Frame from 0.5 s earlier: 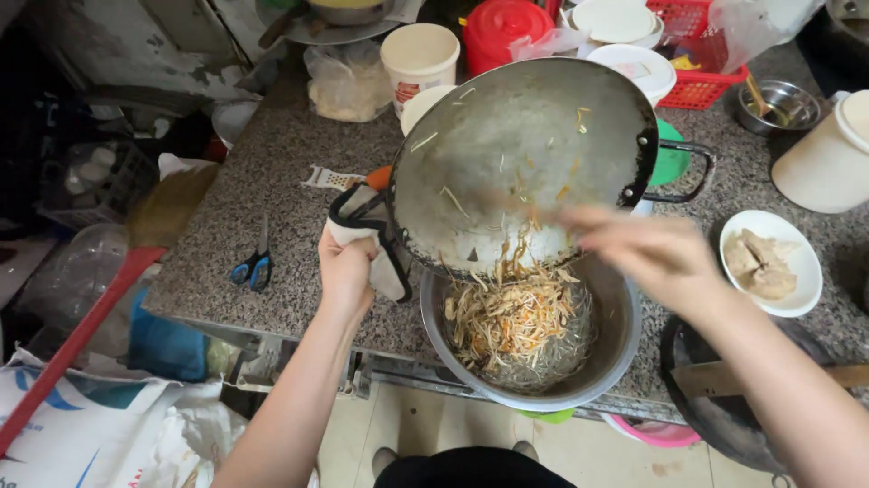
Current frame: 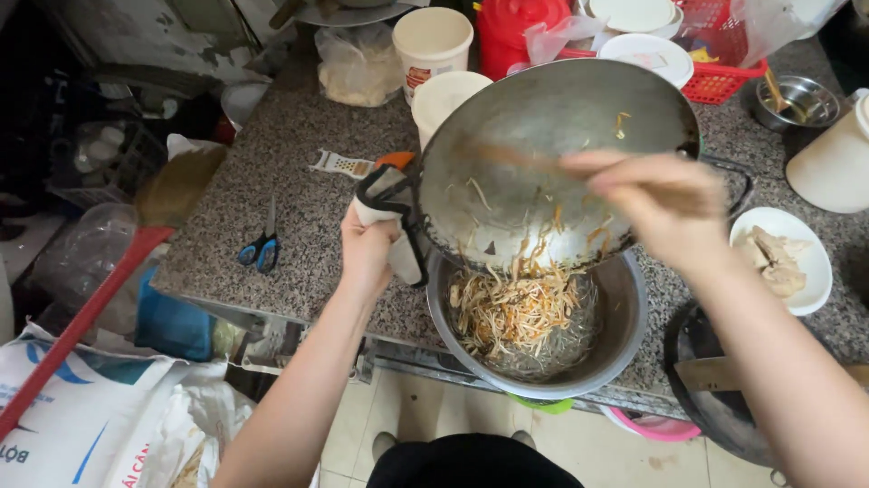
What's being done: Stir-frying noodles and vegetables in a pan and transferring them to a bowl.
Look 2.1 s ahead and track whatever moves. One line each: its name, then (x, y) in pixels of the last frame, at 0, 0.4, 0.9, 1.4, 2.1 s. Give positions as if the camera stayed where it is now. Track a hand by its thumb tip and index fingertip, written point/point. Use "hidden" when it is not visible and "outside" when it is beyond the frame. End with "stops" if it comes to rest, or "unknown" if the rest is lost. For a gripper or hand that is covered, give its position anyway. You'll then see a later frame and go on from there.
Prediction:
metal wok with two handles: (557, 163) (560, 147) (568, 159) (549, 165) (512, 129)
bunch of wooden chopsticks: (570, 168) (555, 223) (553, 226) (572, 266) (557, 240)
right hand: (607, 193)/(594, 192) (578, 225)/(563, 216) (578, 241)/(564, 235) (589, 266)/(584, 264) (571, 253)/(565, 251)

